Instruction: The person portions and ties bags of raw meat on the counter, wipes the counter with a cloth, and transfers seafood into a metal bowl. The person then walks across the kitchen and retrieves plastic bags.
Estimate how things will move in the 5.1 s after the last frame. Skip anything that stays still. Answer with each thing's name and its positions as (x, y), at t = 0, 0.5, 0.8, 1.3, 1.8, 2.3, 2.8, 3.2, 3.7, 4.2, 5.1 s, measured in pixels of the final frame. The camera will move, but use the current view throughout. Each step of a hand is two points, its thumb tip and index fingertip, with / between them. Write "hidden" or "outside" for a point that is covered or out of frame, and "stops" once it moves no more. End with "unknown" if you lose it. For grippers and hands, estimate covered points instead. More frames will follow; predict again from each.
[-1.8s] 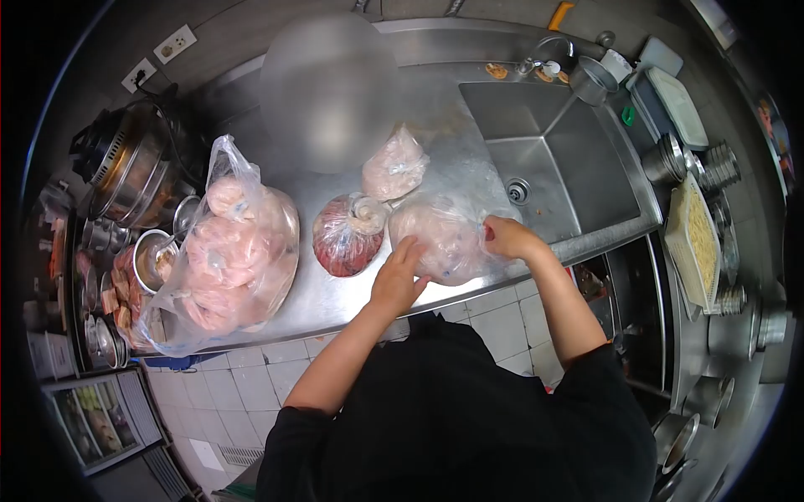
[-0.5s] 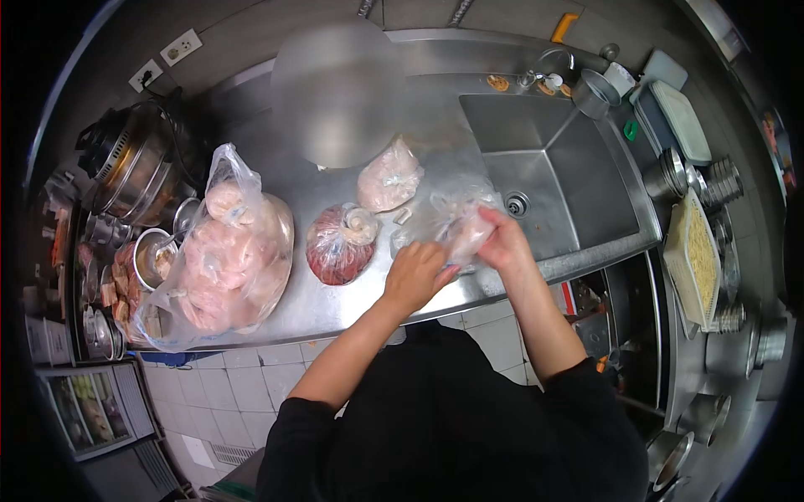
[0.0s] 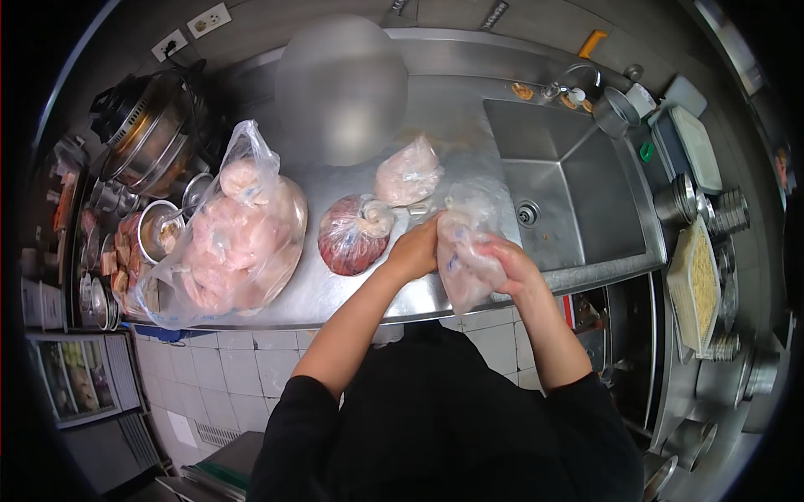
small blue-printed bag of raw chicken: (467, 261) (474, 250) (473, 248) (480, 246) (412, 236) (212, 247) (204, 275) hidden hidden hidden hidden
clear plastic bag: (475, 205) (469, 199) (465, 189) (462, 197) (382, 225) stops
large clear bag of raw chicken: (235, 243) (235, 243) (235, 243) (235, 243) (235, 243) (250, 254) (246, 236) (252, 223) (257, 222) (235, 236) (254, 256)
left hand: (449, 251)/(448, 214) (454, 231)/(458, 241) (469, 213)/(461, 221) (459, 223)/(449, 222) (232, 298)/(225, 293) (140, 295)/(117, 265) (146, 279)/(130, 256) (193, 329)/(176, 301) (165, 311)/(151, 289) (166, 324)/(153, 307) (124, 231)/(120, 197)
right hand: (479, 242)/(460, 238) (500, 256)/(491, 249) (497, 236)/(488, 231) (510, 238)/(506, 237) (448, 185)/(466, 195) (185, 195)/(174, 198) (224, 272)/(198, 269) (188, 219)/(186, 210) (201, 253)/(188, 231) (208, 199)/(206, 164) (138, 222)/(147, 222)

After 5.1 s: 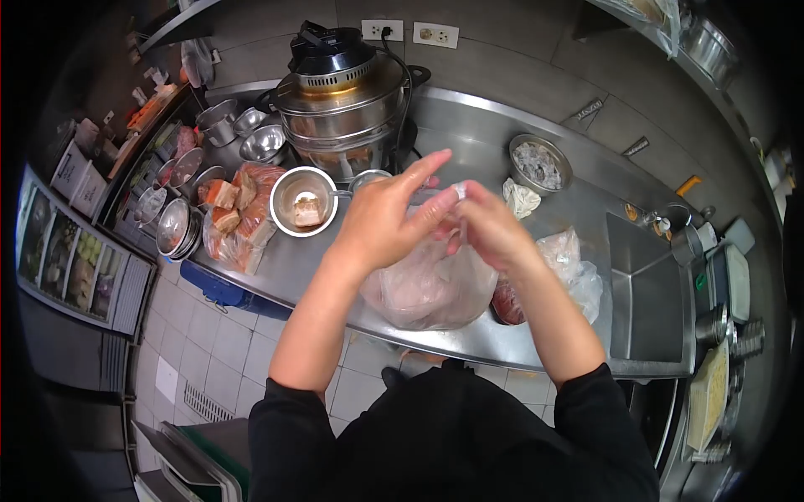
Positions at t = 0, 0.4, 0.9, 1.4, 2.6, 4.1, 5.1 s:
small tied bag of pale meat: (560, 251) (560, 251) (560, 251) (560, 251) (560, 251) (586, 218) (468, 229)
large clear bag of raw chicken: (430, 274) (425, 266) (425, 256) (434, 268) (432, 268) (422, 264) (447, 264)
left hand: (445, 197)/(442, 160) (422, 222)/(417, 177) (426, 224)/(426, 210) (415, 241)/(409, 223) (412, 240)/(415, 251) (358, 208)/(370, 213) (417, 207)/(426, 195)
right hand: (449, 198)/(441, 201) (445, 191)/(434, 189) (445, 306)/(438, 294) (424, 223)/(444, 227) (445, 239)/(445, 230) (598, 215)/(601, 207) (406, 223)/(415, 195)

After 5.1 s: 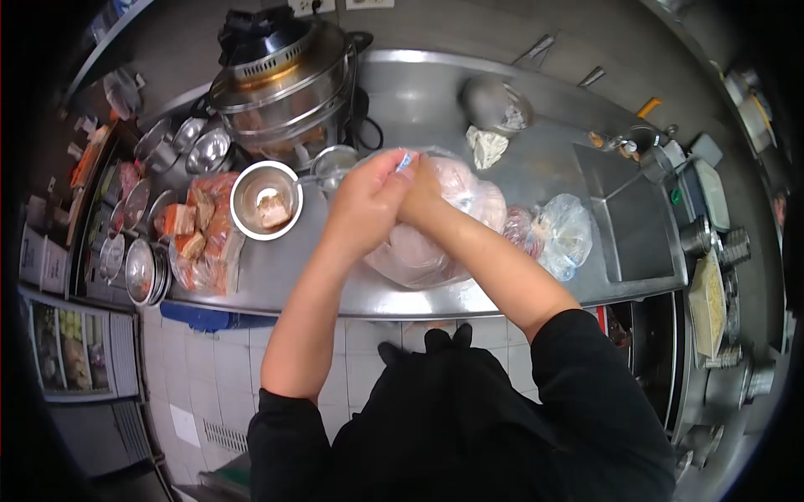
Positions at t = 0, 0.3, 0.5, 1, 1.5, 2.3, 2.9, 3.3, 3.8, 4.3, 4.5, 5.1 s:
clear plastic bag: (562, 235) (562, 235) (562, 235) (578, 213) (533, 171) (564, 237) (603, 181) (560, 160) (608, 169) outside outside hidden
left hand: (405, 175)/(409, 160) (453, 208)/(437, 180) (469, 217)/(452, 189) (496, 257)/(487, 246) (552, 286)/(548, 280) (524, 297)/(518, 296) (524, 323)/(522, 322) (536, 320)/(533, 319) (500, 354)/(496, 350) outside outside outside
right hand: (383, 194)/(385, 163) (499, 162)/(494, 142) (563, 207)/(573, 185) (581, 217)/(582, 207) (528, 186)/(523, 174) (551, 247)/(546, 232) (602, 177)/(601, 169) (554, 161)/(552, 150) (616, 160)/(610, 155) outside outside (538, 342)/(533, 332)

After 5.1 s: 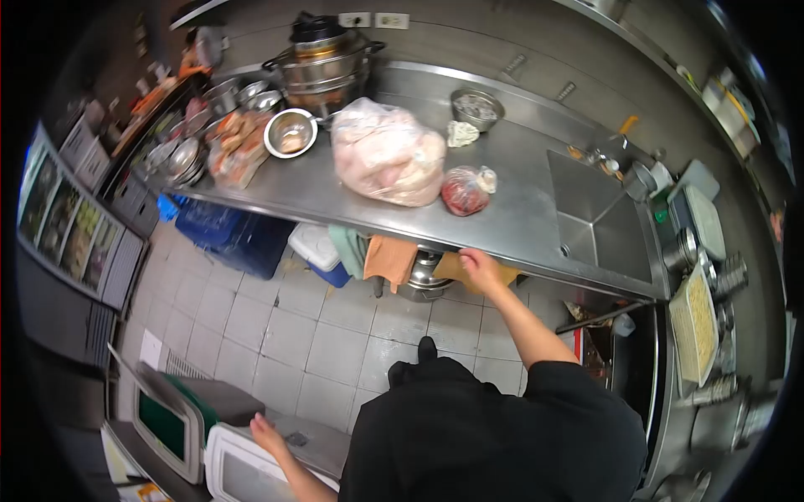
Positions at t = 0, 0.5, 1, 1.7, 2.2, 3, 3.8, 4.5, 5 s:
large clear bag of raw chicken: (387, 153) (387, 153) (384, 150) (383, 142) (434, 149) (434, 149) (434, 149) (434, 149) hidden
stack of steel bowls on a small pot: (681, 250) (681, 250) (681, 250) (681, 250) (681, 250) (681, 250) (681, 250) (614, 214) (566, 232)
left hand: (257, 416)/(264, 422) (347, 221)/(343, 211) (373, 120)/(374, 114) (365, 86)/(364, 87) (511, 101)/(500, 91) (671, 219)/(668, 219) (695, 232)/(689, 226) (612, 214)/(609, 211) (563, 234)/(559, 238)
right hand: (462, 259)/(460, 253) (488, 185)/(483, 181) (388, 129)/(392, 121) (417, 100)/(422, 95) (595, 269)/(590, 266) (733, 314)/(732, 315) (728, 329)/(728, 336) (729, 330)/(725, 337) (731, 325)/(729, 327)

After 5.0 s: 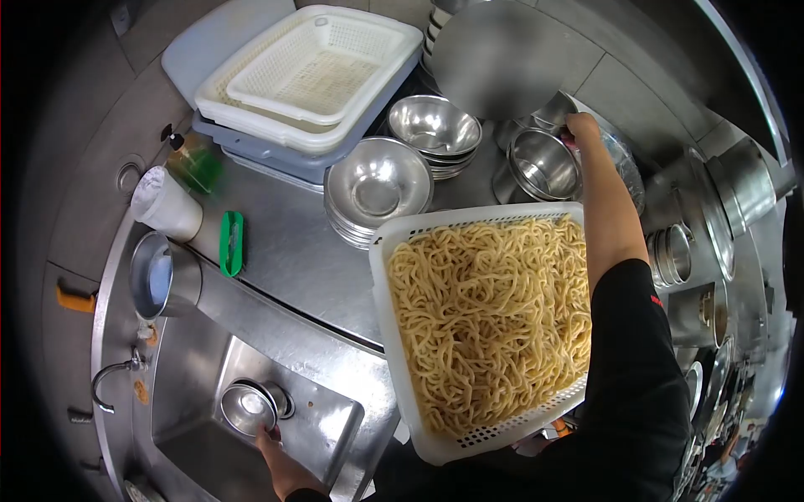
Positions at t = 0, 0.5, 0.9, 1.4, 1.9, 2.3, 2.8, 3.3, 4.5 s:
deep steel pot: (553, 115) (538, 106) (542, 101) (552, 104) (540, 110) (536, 112) (546, 113) (543, 111) (126, 408)
left hand: (255, 420)/(260, 419) (232, 420)/(233, 425) (234, 431)/(234, 431) (247, 415)/(243, 412) (269, 472)/(262, 469) (258, 461)/(249, 458) (258, 453)/(261, 456) (265, 486)/(270, 488) outside
right hand: (566, 119)/(563, 126) (563, 117)/(560, 123) (571, 114)/(570, 123) (571, 119)/(571, 127) (568, 120)/(565, 127) (569, 113)/(569, 112) (559, 103)/(566, 107) (568, 110)/(570, 114) (175, 60)/(143, 20)

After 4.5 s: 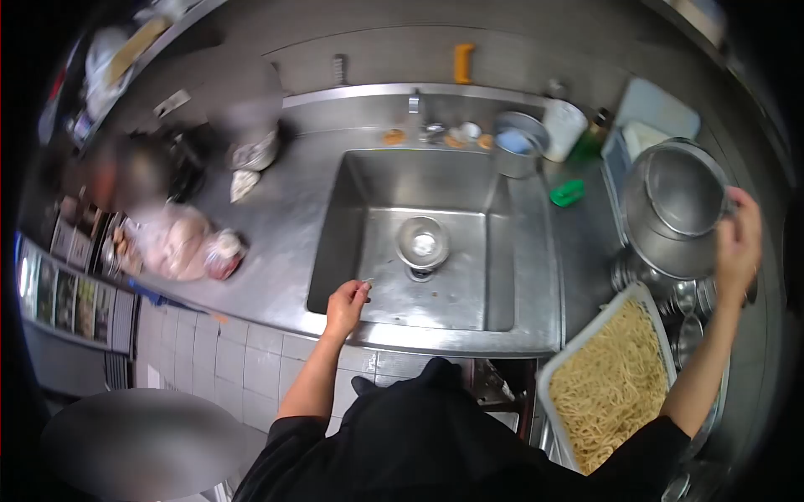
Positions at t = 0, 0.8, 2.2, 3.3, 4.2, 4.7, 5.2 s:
deep steel pot: (678, 207) (270, 216) (247, 236) stops
steel colander of shrimp: (254, 151) (254, 151) (280, 181) (287, 177) (286, 179) (281, 179) (270, 175)
left hand: (364, 287)/(364, 292) (192, 318)/(201, 318) (196, 188)/(217, 184) (208, 197)/(218, 192) (239, 211)/(240, 206) (215, 170)/(214, 165) (227, 187)/(233, 182)
right hand: (730, 223)/(732, 208) (308, 191)/(309, 190) (246, 195)/(247, 167) (257, 197)/(256, 174) (250, 195)/(257, 175) (242, 198)/(251, 181) (234, 194)/(237, 173)

